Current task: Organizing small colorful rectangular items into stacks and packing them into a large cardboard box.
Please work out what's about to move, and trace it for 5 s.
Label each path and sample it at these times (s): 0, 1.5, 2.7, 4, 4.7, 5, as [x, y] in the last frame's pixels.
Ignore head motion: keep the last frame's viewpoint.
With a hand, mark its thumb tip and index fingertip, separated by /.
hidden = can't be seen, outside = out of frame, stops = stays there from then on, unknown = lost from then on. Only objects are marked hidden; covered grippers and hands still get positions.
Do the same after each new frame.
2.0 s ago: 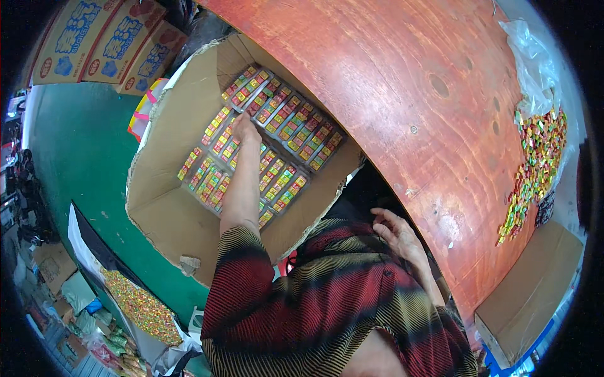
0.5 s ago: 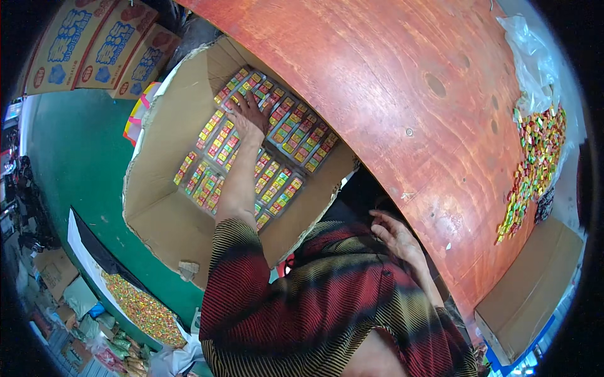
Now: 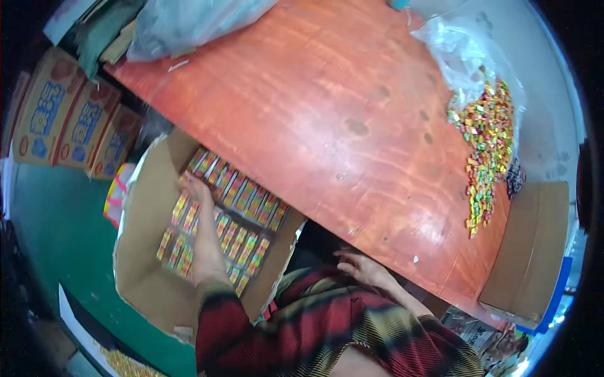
pile of colorful wrapped candies: [486, 146] [492, 137] [489, 129] [481, 129] [485, 129] [491, 136]
crumpled clear plastic candy bag: [464, 61] [464, 61] [464, 61] [457, 40] [455, 42] [447, 46]
left hand: [183, 173]/[178, 181] [446, 241]/[461, 223] [464, 195]/[473, 182] [479, 71]/[489, 56] [460, 30]/[456, 26] [489, 100]/[501, 91]
right hand: [338, 268]/[335, 255] [475, 185]/[482, 184] [486, 130]/[487, 123] [509, 104]/[517, 106] [517, 105]/[514, 101] [509, 118]/[518, 111]

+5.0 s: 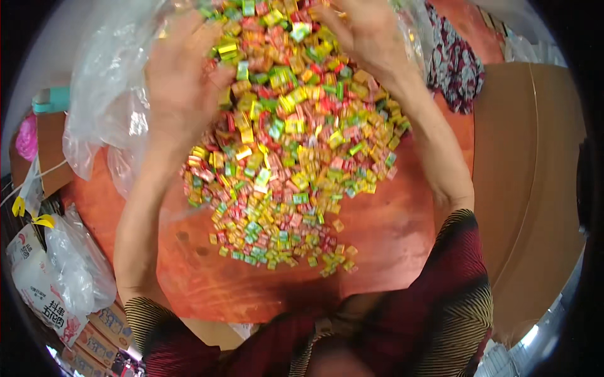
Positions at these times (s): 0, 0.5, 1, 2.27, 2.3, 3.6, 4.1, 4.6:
large clear bag of empty plastic cases: [78, 262] [78, 262] [78, 262] [78, 262] [78, 262] [130, 264] [144, 253] [131, 261]
pile of colorful wrapped candies: [293, 132] [293, 116] [285, 108] [289, 119] [280, 120] [283, 138] stops
left hand: [229, 71]/[217, 28] [275, 179]/[274, 157] [357, 257]/[362, 236] [303, 253]/[301, 243] [269, 248]/[262, 239] [209, 257]/[199, 250] [172, 292]/[157, 297] [95, 315]/[93, 311]
right hand: [339, 3]/outside [282, 122]/[282, 95] [352, 145]/[363, 127] [365, 180]/[366, 165] [362, 182]/[363, 167] [156, 232]/[141, 225] [119, 242]/[123, 233] [178, 291]/[167, 294]

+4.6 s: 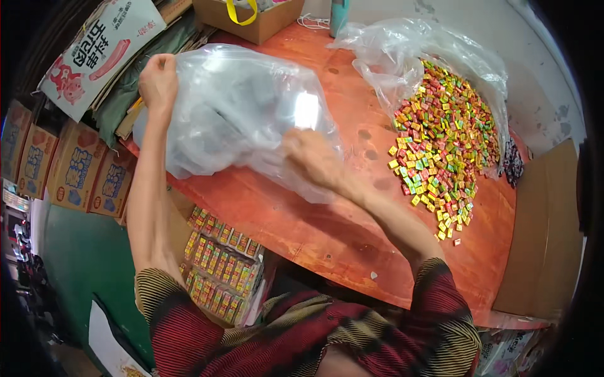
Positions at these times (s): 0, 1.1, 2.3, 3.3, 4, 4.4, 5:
large clear bag of empty plastic cases: [241, 118] [247, 120] [248, 122] [255, 124] [254, 126] [254, 128] [251, 130]
bunch of clear plastic cases: hidden [284, 121] [296, 146] [489, 236] [482, 230] stops
bunch of clear plastic cases: hidden hidden hidden hidden [323, 166] [292, 145] [287, 154]
left hand: [179, 62]/[178, 63] [250, 111]/[241, 113] [283, 114]/[283, 108] [494, 233]/[483, 215] [255, 138]/[252, 134] [268, 146]/[268, 139] [262, 132]/[261, 137]
right hand: [297, 165]/[289, 151] [300, 101]/[316, 96] [306, 106]/[298, 111] [505, 232]/[500, 222] [333, 182]/[330, 166] [308, 150]/[305, 141] [288, 125]/[289, 124]

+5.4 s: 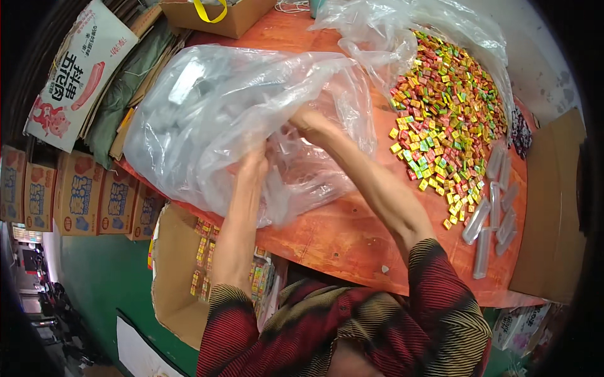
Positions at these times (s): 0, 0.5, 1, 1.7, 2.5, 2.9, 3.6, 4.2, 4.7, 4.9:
large clear bag of empty plastic cases: [245, 130] [244, 135] [245, 134] [239, 128] [241, 128] [241, 128] [241, 128] [241, 128] [241, 128] [227, 123]
bunch of clear plastic cases: [281, 151] [415, 207] [422, 246] [422, 246] [422, 246] [422, 246] [440, 251] [460, 302] stops
small bunch of clear plastic cases: hidden hidden hidden [252, 128] [365, 172] [436, 202] [438, 202] [438, 202] [434, 191] [435, 193]
single clear plastic case: hidden hidden hidden hidden [308, 152] [308, 152] [283, 132] [331, 143] [433, 214] [434, 221]
left hand: [264, 120]/[268, 116] [412, 210]/[404, 191] [300, 179]/[301, 171] [252, 139]/[235, 131] [368, 176]/[353, 158] [393, 208]/[398, 184] [296, 127]/[275, 113] [330, 162]/[327, 133] [379, 215]/[378, 185] [297, 171]/[293, 155]
right hand: [264, 118]/[266, 120] [407, 200]/[400, 194] [346, 162]/[343, 161] [296, 121]/[300, 109] [373, 184]/[366, 160] [422, 215]/[428, 188] [373, 246]/[379, 227] [396, 248]/[399, 232] [435, 214]/[442, 197] [432, 218]/[456, 190]

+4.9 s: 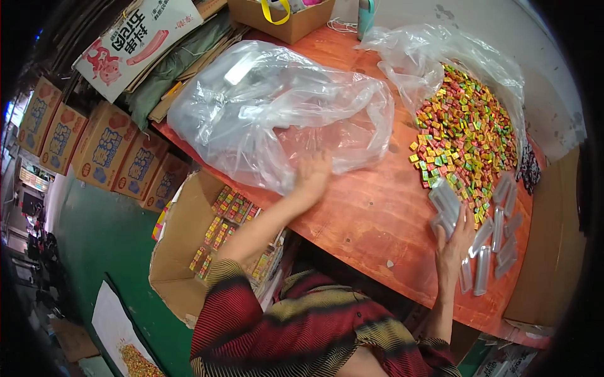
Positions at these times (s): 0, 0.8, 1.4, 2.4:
large clear bag of empty plastic cases: [276, 113] [245, 84] [226, 80] [210, 78]
left hand: [328, 166]/[328, 152] [192, 67]/[192, 69] [261, 101]/[239, 82] [192, 79]/[185, 81]
right hand: [440, 228]/[464, 204] [298, 61]/[300, 61] [211, 50]/[207, 42] [334, 123]/[321, 102]

